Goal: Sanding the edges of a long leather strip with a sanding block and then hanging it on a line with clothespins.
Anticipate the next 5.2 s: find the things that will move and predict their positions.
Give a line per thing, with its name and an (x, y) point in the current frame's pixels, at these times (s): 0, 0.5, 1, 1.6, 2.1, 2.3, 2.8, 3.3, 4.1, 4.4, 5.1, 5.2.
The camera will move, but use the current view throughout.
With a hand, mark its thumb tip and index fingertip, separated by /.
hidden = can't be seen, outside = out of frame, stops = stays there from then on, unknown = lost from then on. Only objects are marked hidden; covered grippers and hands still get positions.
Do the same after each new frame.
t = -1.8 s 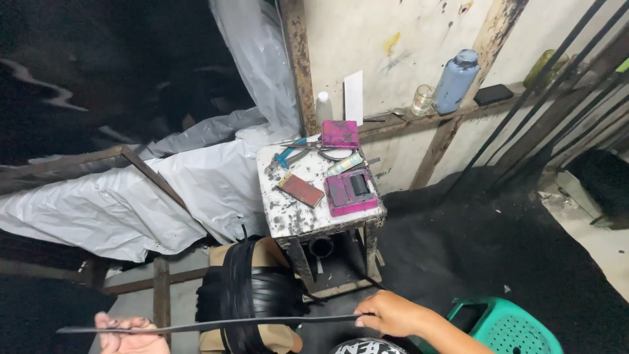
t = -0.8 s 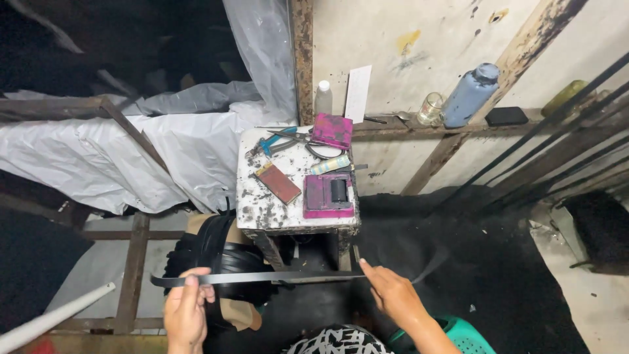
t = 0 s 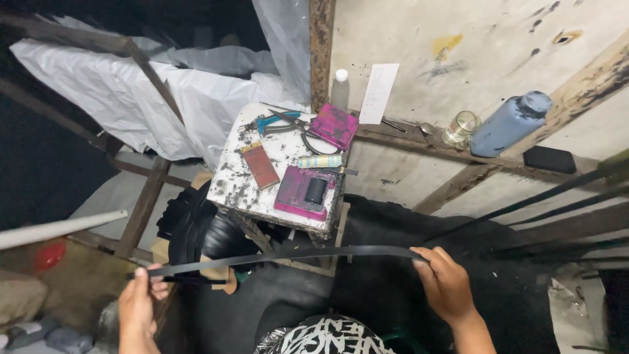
long black leather strip: (290, 254) (318, 280) (298, 204) (301, 164) (319, 174) (309, 176) (287, 177) (249, 160) (249, 174) (264, 174) (305, 185) (305, 185)
left hand: (140, 268)/(157, 266) (300, 287)/(303, 298) (240, 228)/(234, 236) (238, 180)/(244, 175) (241, 187)/(249, 181) (232, 187)/(241, 181) (211, 181)/(223, 176) (173, 165)/(184, 160) (187, 170)/(191, 166) (232, 183)/(238, 166) (297, 184)/(298, 185) (297, 184)/(298, 185)
right hand: (419, 261)/(413, 248) (333, 270)/(337, 272) (364, 228)/(372, 229) (356, 209)/(353, 201) (335, 190)/(338, 183) (322, 186)/(325, 185) (314, 184)/(314, 184) (309, 185)/(306, 182) (309, 188)/(313, 191) (310, 187)/(314, 191) (316, 187)/(320, 192) (319, 187)/(322, 193)

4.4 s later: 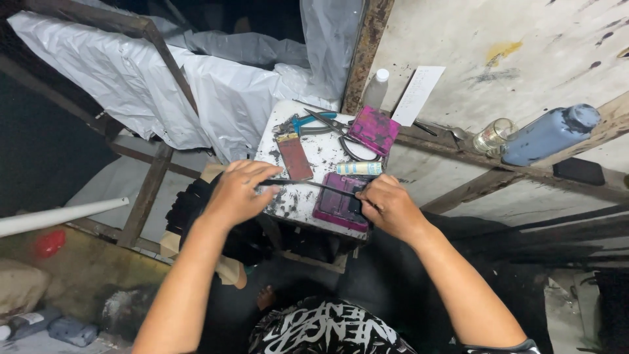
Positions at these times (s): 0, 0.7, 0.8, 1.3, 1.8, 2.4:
long black leather strip: (310, 183) (353, 196) (354, 196) (362, 199) (373, 203) (386, 209)
left hand: (274, 190)/(281, 172) (345, 194)/(345, 196) stops
right hand: (359, 198)/(363, 202) (366, 199)/(369, 204) (369, 199)/(370, 205) (382, 205)/(385, 209) (404, 213)/(409, 220) (432, 228)/(436, 231)

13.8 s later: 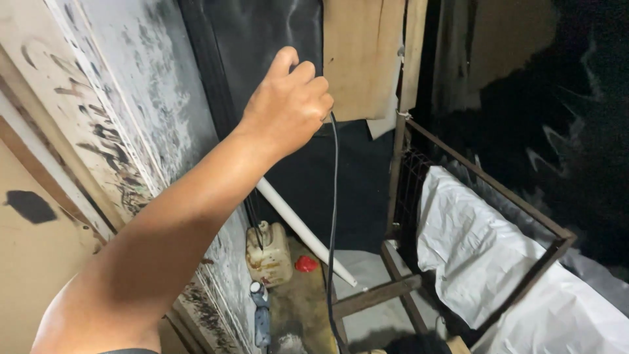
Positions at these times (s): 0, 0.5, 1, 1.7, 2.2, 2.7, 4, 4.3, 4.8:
long black leather strip: (333, 221) (307, 164) (294, 135) (292, 128) (292, 120) (292, 116) (267, 93) (255, 83) (245, 88)
left hand: (303, 87)/(306, 115) (296, 70)/(288, 78) (280, 62)/(277, 70) (291, 67)/(286, 66) (195, 18)/outside outside outside outside outside

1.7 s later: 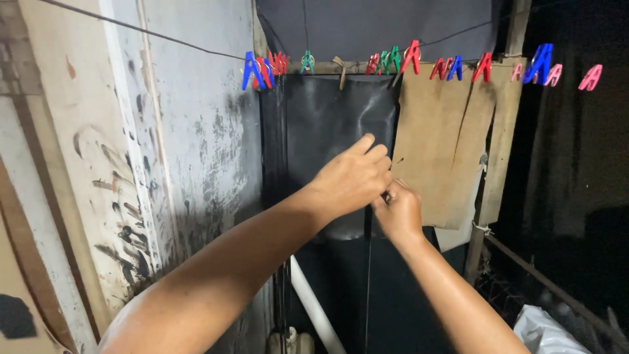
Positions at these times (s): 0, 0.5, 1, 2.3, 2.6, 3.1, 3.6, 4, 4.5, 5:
long black leather strip: (369, 251) (367, 238) (368, 233) (341, 200) (328, 187) (315, 190) (314, 190) (309, 184) (291, 181) (289, 182)
blue plastic clothespin: hidden hidden hidden hidden hidden (283, 77) (281, 77) (278, 63) stops
left hand: (381, 180)/(375, 178) (281, 117)/(247, 91) (265, 63)/(252, 43) (266, 64)/(267, 67) (265, 61)/(267, 74) (273, 59)/(268, 73) (274, 58)/(269, 72) (268, 54)/(274, 41) (266, 60)/(276, 56) (270, 65)/(273, 57)
right hand: (372, 192)/(378, 195) (366, 179)/(369, 174) (374, 177)/(374, 175) (334, 143)/(330, 137) (315, 126)/(311, 117) (304, 113)/(301, 105) (298, 107)/(294, 100) (298, 105)/(293, 99) (294, 120)/(287, 118) (302, 170)/(290, 176)

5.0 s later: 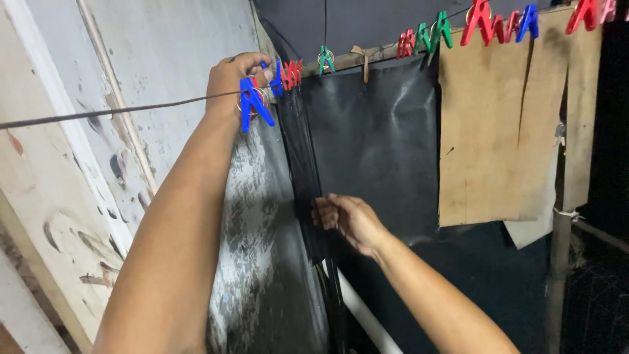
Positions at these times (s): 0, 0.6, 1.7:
long black leather strip: (316, 211) (320, 224) (314, 221)
left hand: (269, 75)/(272, 64) (268, 71)/(268, 55) (250, 168)/(248, 155)
right hand: (330, 195)/(316, 203) (341, 243)/(326, 255) (331, 251)/(308, 262)

